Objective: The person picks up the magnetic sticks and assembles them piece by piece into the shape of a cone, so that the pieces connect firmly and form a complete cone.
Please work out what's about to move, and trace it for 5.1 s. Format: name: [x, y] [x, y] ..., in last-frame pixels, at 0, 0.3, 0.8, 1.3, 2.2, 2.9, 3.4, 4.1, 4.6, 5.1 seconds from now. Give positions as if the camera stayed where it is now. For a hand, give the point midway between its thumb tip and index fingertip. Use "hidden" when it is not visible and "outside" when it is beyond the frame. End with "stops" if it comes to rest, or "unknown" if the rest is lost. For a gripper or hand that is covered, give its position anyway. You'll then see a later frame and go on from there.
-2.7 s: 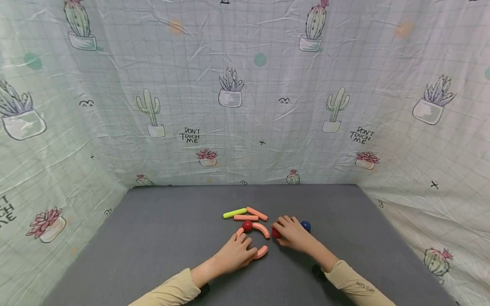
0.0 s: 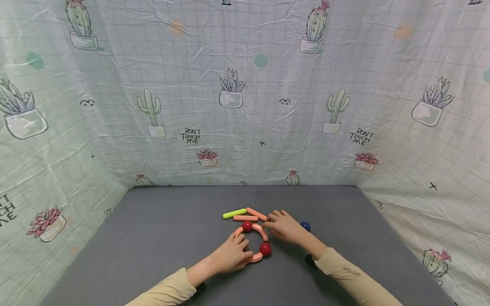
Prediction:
red magnetic ball: [266, 248] [263, 251] [260, 253] [260, 254] [260, 251] [258, 255] [260, 258] stops
red magnetic ball: [247, 226] [247, 226] [247, 226] [247, 226] [250, 227] [258, 229] [262, 231] stops
curved peach magnetic stick: [261, 231] [262, 233] [261, 235] [261, 236] [262, 236] [266, 241] [268, 244] [269, 244] [269, 244] hidden
curved peach magnetic stick: [256, 258] [252, 259] [247, 259] [247, 260] [247, 257] [242, 255] stops
curved peach magnetic stick: [238, 231] [236, 231] [236, 230] [236, 231] [238, 230] [243, 229] [247, 231] stops
left hand: [248, 261] [245, 261] [240, 261] [242, 263] [242, 260] [238, 248] [239, 250] [236, 234] [232, 222] [235, 218]
right hand: [265, 232] [259, 232] [255, 236] [254, 238] [256, 241] [260, 250] [264, 254] [264, 256] [261, 258] [257, 264]

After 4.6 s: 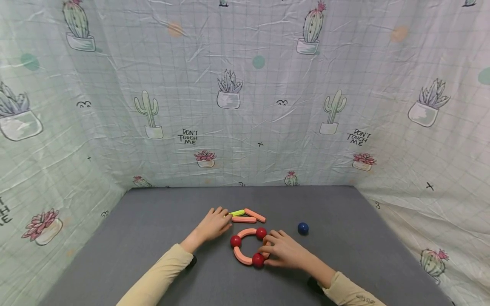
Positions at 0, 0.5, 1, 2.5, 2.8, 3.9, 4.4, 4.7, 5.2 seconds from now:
lime green magnetic stick: [236, 213] [238, 213] [237, 214] [227, 221] [225, 222] [232, 219] [232, 225] stops

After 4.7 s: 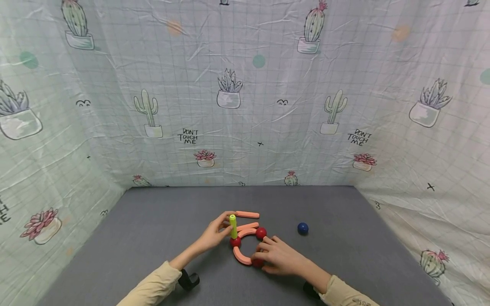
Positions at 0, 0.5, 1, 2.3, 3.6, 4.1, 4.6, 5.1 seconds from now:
right hand: [255, 267] [255, 266] [253, 265] [259, 226] [248, 214] [247, 216] [250, 215] [253, 215]

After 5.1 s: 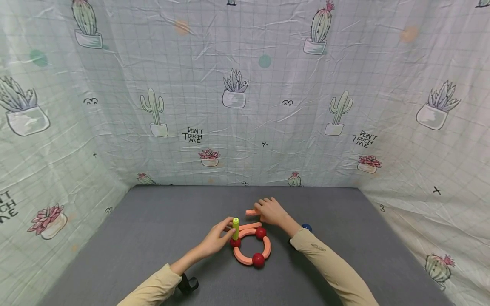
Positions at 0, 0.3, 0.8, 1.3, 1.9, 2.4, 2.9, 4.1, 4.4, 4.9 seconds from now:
red magnetic ball: [258, 260] [258, 260] [258, 260] [258, 260] [258, 260] [254, 261] [244, 256] stops
red magnetic ball: [260, 232] [260, 232] [260, 232] [260, 232] [260, 232] [256, 234] [249, 231] stops
red magnetic ball: [236, 243] [236, 243] [236, 243] [236, 243] [236, 243] [231, 243] [224, 238] stops
curved peach magnetic stick: [267, 246] [267, 246] [267, 246] [267, 246] [267, 246] [264, 246] [255, 244] stops
curved peach magnetic stick: [241, 258] [241, 258] [241, 258] [241, 258] [241, 258] [238, 258] [228, 253] stops
curved peach magnetic stick: [247, 232] [247, 232] [247, 232] [247, 232] [247, 232] [243, 233] [236, 228] stops
lime green magnetic stick: [236, 229] [236, 229] [236, 229] [236, 229] [236, 229] [231, 228] [223, 224] stops
left hand: [237, 227] [237, 227] [237, 227] [237, 227] [238, 227] [233, 225] [222, 220] stops
right hand: [257, 215] [257, 214] [255, 217] [255, 217] [255, 217] [252, 218] [247, 215] [255, 217] [255, 220] [255, 226]

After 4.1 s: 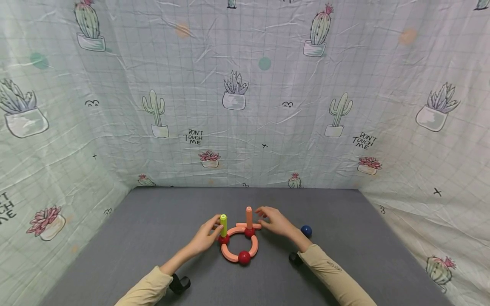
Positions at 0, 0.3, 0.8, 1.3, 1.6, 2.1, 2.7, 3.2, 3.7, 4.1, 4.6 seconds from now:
red magnetic ball: [244, 258] [244, 258] [244, 258] [244, 258] [244, 258] [251, 259] [251, 259] [253, 259] stops
red magnetic ball: [250, 232] [250, 232] [250, 232] [250, 232] [250, 232] [255, 233] [255, 233] [256, 233] [259, 234] stops
red magnetic ball: [224, 240] [224, 240] [224, 240] [224, 240] [224, 240] [229, 241] [229, 242] [232, 241] stops
curved peach magnetic stick: [255, 245] [255, 245] [255, 245] [255, 245] [255, 245] [261, 246] [261, 246] [263, 246] stops
curved peach magnetic stick: [228, 255] [228, 255] [228, 255] [228, 255] [228, 255] [234, 257] [234, 256] [236, 256] stops
curved peach magnetic stick: [235, 230] [235, 230] [235, 230] [235, 230] [235, 230] [241, 231] [241, 231] [242, 231] stops
lime green magnetic stick: [224, 225] [223, 225] [224, 225] [225, 226] [226, 226] [229, 228] [229, 227] [232, 227] stops
straight peach magnetic stick: [249, 218] [249, 218] [249, 218] [249, 218] [249, 218] [254, 219] [254, 219] [256, 218] stops
straight peach magnetic stick: [248, 225] [248, 225] [248, 226] [254, 226] [264, 227] [267, 230] [270, 229] [270, 226] [271, 227] [267, 228] [267, 228]
left hand: [224, 223] [224, 223] [225, 223] [226, 223] [226, 224] [230, 225] [230, 225] [231, 224] stops
right hand: [255, 218] [256, 221] [255, 227] [259, 227] [269, 228] [268, 230] [267, 230] [270, 227] [271, 227] [266, 230] [261, 230]

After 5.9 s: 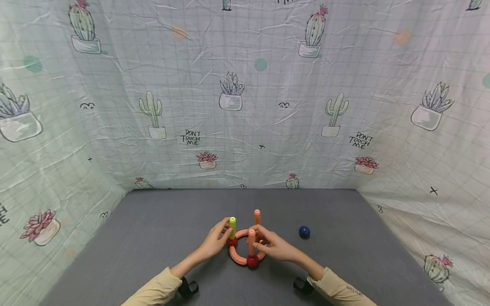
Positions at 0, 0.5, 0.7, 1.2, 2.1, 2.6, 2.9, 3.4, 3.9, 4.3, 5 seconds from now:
right hand: [246, 239] [246, 242] [247, 242] [247, 241] [284, 225] [296, 224] [300, 224] [301, 226] [299, 231] [298, 237] [294, 231]

